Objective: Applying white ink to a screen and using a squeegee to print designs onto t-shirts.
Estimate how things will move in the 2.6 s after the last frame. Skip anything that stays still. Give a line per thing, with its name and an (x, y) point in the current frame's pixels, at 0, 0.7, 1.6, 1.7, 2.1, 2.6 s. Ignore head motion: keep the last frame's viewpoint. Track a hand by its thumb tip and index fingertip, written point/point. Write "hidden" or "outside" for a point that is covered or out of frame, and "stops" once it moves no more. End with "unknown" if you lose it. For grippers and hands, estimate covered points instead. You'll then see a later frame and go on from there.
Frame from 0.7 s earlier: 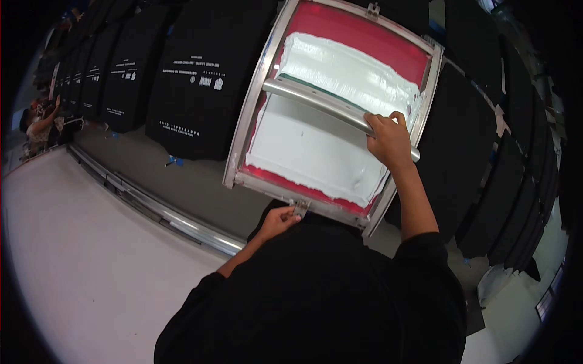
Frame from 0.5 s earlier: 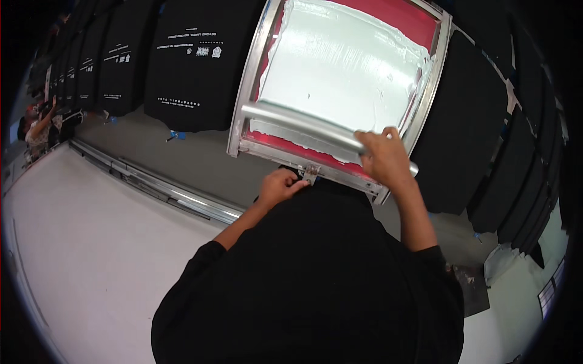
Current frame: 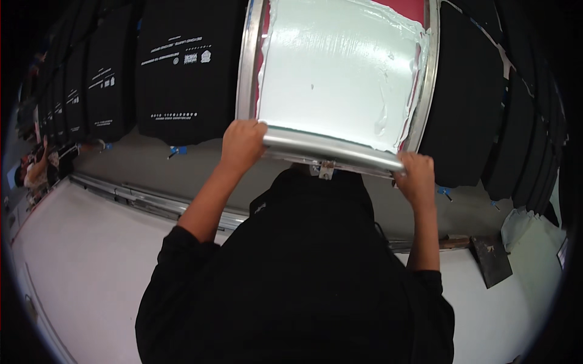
metal-handled squeegee with green blade: (332, 150) (355, 41) (359, 29) (362, 14) (330, 166) (367, 12)
left hand: (261, 145)/(261, 133) (279, 32)/(280, 26) (291, 19)/(288, 9) (292, 7)/outside (262, 157)/(267, 150) (302, 6)/outside
right hand: (397, 171)/(400, 155) (417, 73)/(423, 67) (421, 59)/(427, 54) (421, 46)/(429, 42) (395, 175)/(396, 171) (426, 45)/(433, 40)

